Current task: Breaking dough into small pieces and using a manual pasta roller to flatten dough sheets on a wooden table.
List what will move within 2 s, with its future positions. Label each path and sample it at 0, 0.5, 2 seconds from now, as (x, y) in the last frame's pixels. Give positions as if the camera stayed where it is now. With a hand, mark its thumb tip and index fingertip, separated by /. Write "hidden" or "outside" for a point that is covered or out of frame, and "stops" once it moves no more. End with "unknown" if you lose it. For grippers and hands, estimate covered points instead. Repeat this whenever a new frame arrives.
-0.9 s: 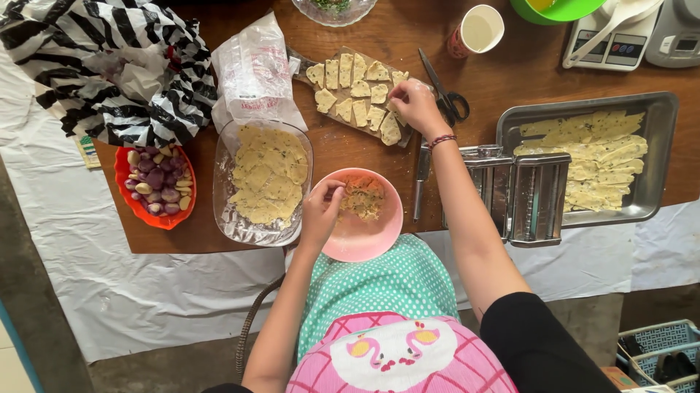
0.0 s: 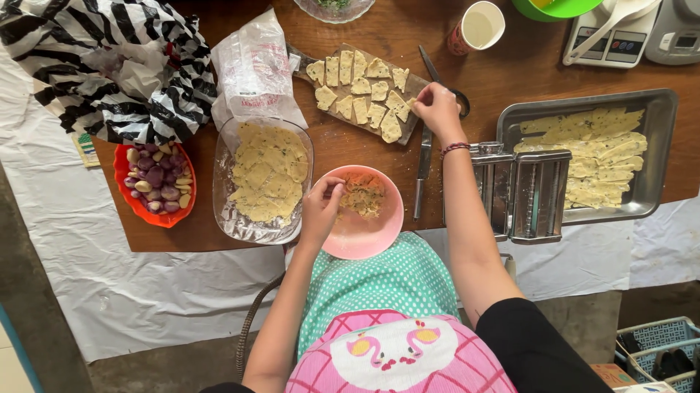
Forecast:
small flat dough piece: (412, 104) (411, 90) (414, 82)
right hand: (413, 104)/(418, 100) (413, 86)/(414, 79) (396, 105)/(402, 102)

